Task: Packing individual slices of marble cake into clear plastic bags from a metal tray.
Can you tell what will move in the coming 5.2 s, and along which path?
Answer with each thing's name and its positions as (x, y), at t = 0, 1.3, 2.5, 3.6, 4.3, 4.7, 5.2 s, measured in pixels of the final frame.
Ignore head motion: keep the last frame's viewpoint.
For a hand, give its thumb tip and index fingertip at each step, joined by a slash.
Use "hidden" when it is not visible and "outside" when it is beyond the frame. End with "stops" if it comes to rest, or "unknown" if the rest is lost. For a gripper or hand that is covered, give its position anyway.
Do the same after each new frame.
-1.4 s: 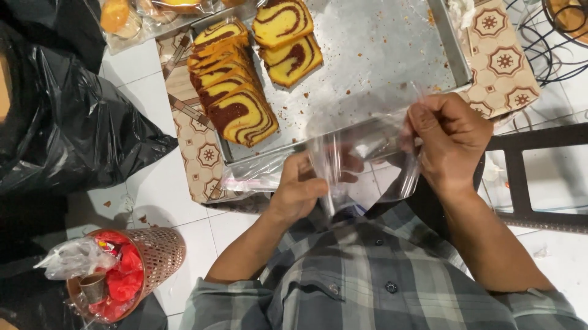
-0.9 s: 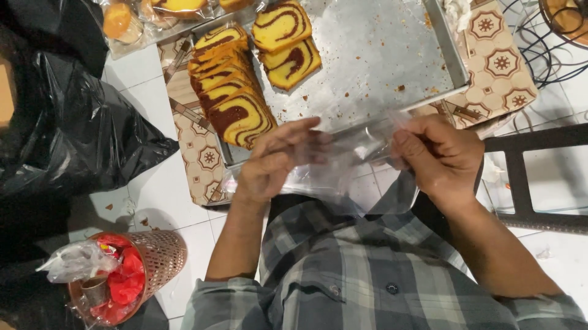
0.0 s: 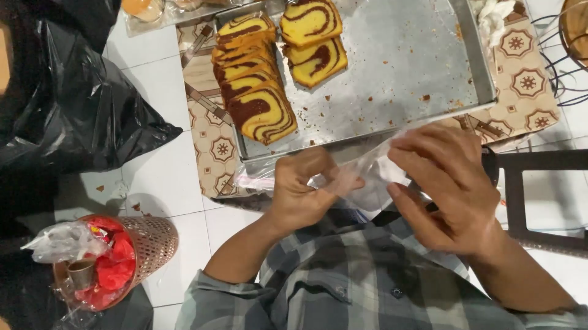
marble cake slice: (311, 22) (311, 22) (311, 22) (303, 33) (312, 16) (374, 38) (388, 73)
clear plastic bag: (367, 174) (338, 155) (366, 142) (252, 163) (246, 159) (261, 136) (284, 122)
left hand: (354, 178)/(333, 188) (309, 156)/(308, 156) (296, 195)/(311, 119) (219, 182)/(221, 185) (206, 177)/(208, 180) (218, 155)/(222, 159) (243, 139)/(247, 145)
right hand: (391, 187)/(396, 151) (434, 42)/(466, 7) (404, 135)/(394, 133) (311, 70)/(318, 52) (325, 21)/(324, 13) (398, 18)/(400, 13) (402, 42)/(399, 41)

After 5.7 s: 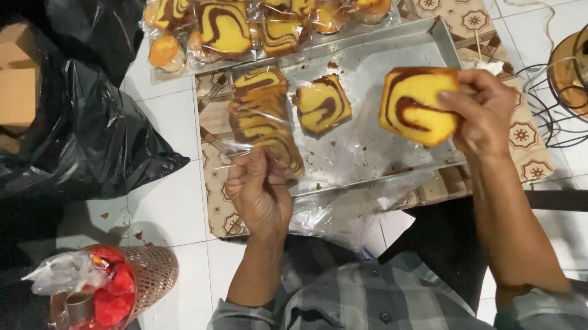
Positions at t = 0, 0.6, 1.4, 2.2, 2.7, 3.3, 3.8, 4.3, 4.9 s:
marble cake slice: (420, 105) (527, 153) (581, 176) (474, 186) (485, 178) (436, 161) (405, 152) (384, 160) (350, 180)
clear plastic bag: (285, 133) (376, 113) (394, 125) (399, 134) (424, 153) (385, 160) (346, 171) (362, 170) (350, 179)
left hand: (256, 155)/(259, 161) (316, 147)/(317, 150) (358, 161)/(358, 157) (363, 152)/(393, 119) (411, 182)/(418, 144) (304, 232)/(376, 121) (286, 158)/(354, 140) (299, 141)/(368, 135) (320, 161)/(355, 130)
right hand: (445, 96)/(450, 82) (532, 183)/(555, 148) (556, 202)/(583, 176) (473, 190)/(483, 160) (482, 183)/(493, 152) (459, 147)/(451, 122) (432, 123)/(421, 115) (403, 149)/(406, 124) (386, 167)/(396, 132)

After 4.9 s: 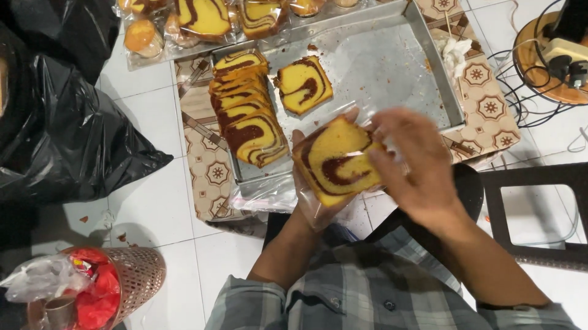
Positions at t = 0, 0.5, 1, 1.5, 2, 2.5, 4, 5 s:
marble cake slice: (339, 161) (334, 178) (361, 174) (429, 235) (422, 236) (426, 237) (453, 231) (460, 214)
clear plastic bag: (338, 165) (338, 174) (365, 165) (432, 227) (427, 229) (430, 228) (457, 228) (458, 214)
left hand: (307, 149)/(341, 115) (311, 131)/(361, 120) (339, 130)/(381, 114) (410, 220)/(416, 202) (423, 198)/(424, 193) (435, 204)/(433, 196) (439, 209)/(446, 204) (449, 205)/(446, 203)
right hand: (373, 151)/(381, 115) (377, 159)/(364, 125) (431, 155)/(427, 143) (484, 233)/(480, 222) (474, 233)/(474, 227) (455, 206)/(456, 201) (496, 238)/(491, 239) (446, 259)/(468, 243)

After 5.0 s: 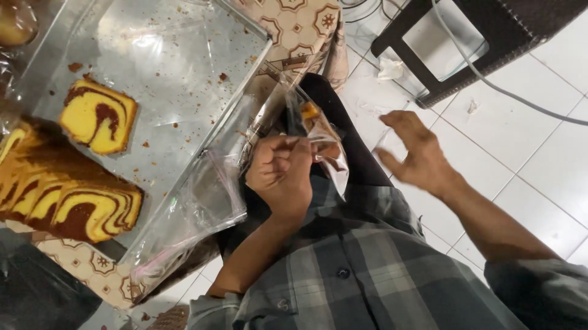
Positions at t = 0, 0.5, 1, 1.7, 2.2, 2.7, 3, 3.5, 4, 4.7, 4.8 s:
marble cake slice: (322, 138) (352, 127) (344, 145) (346, 132) (333, 122) (331, 127) (334, 125) stops
clear plastic bag: (320, 139) (356, 118) (346, 142) (348, 127) (335, 129) (333, 133) (334, 126) stops
left hand: (307, 138)/(302, 139) (329, 116)/(312, 100) (320, 104)/(319, 105) (322, 119)/(317, 116) (319, 165)/(318, 156) (314, 169)/(315, 165) (314, 161)/(317, 161) (314, 148)/(318, 156) (313, 143)/(315, 153) stops
right hand: (375, 156)/(383, 125) (363, 133)/(372, 95) (382, 114)/(370, 99) (397, 101)/(392, 94) (382, 148)/(376, 139) (371, 159)/(365, 155) (377, 145)/(368, 148) (379, 136)/(371, 144) (374, 134)/(369, 141) (372, 133)/(376, 140) (380, 132)/(379, 136)

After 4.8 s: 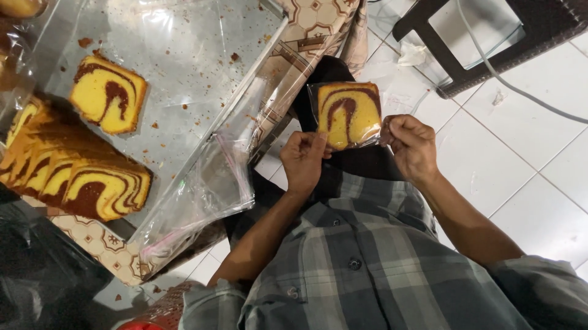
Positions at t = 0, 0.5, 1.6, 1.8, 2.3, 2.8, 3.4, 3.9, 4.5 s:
marble cake slice: (349, 116) (359, 110) (360, 163) (361, 162) (361, 161) (354, 158) (348, 145) (167, 120) outside
clear plastic bag: (349, 116) (361, 111) (360, 158) (361, 157) (361, 157) (354, 155) (345, 140) (169, 122) outside
left hand: (323, 134)/(320, 143) (369, 137)/(371, 104) (342, 121)/(346, 121) (339, 117)/(341, 125) (341, 111)/(341, 126) (350, 113)/(346, 117) (347, 126)/(338, 117) (147, 115)/(160, 107) outside
right hand: (393, 126)/(392, 130) (401, 135)/(394, 138) (388, 136)/(379, 130) (392, 133)/(386, 135) (396, 121)/(389, 129) (391, 111)/(387, 123) (393, 87)/(388, 98) (343, 120)/(347, 93) (353, 134)/(364, 106)

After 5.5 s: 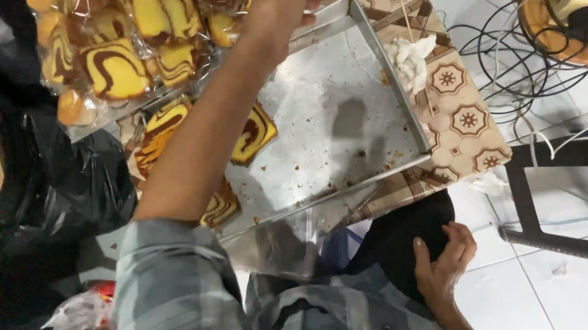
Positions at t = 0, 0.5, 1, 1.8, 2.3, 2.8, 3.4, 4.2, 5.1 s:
marble cake slice: (253, 132) (253, 132) (253, 132) (253, 132) (253, 132) (253, 132) (253, 132) (253, 132) (229, 112)
clear plastic bag: (331, 105) (334, 105) (386, 176) (393, 253) (386, 295) (338, 264) (307, 265) (111, 289) (114, 284)
right hand: (420, 244)/(443, 226) (420, 248)/(443, 235) (423, 246)/(464, 192) (450, 270)/(466, 220) outside/(418, 309) (394, 294)/(391, 275) (307, 297)/(307, 283) (271, 122)/(289, 103) (251, 102)/(253, 96)

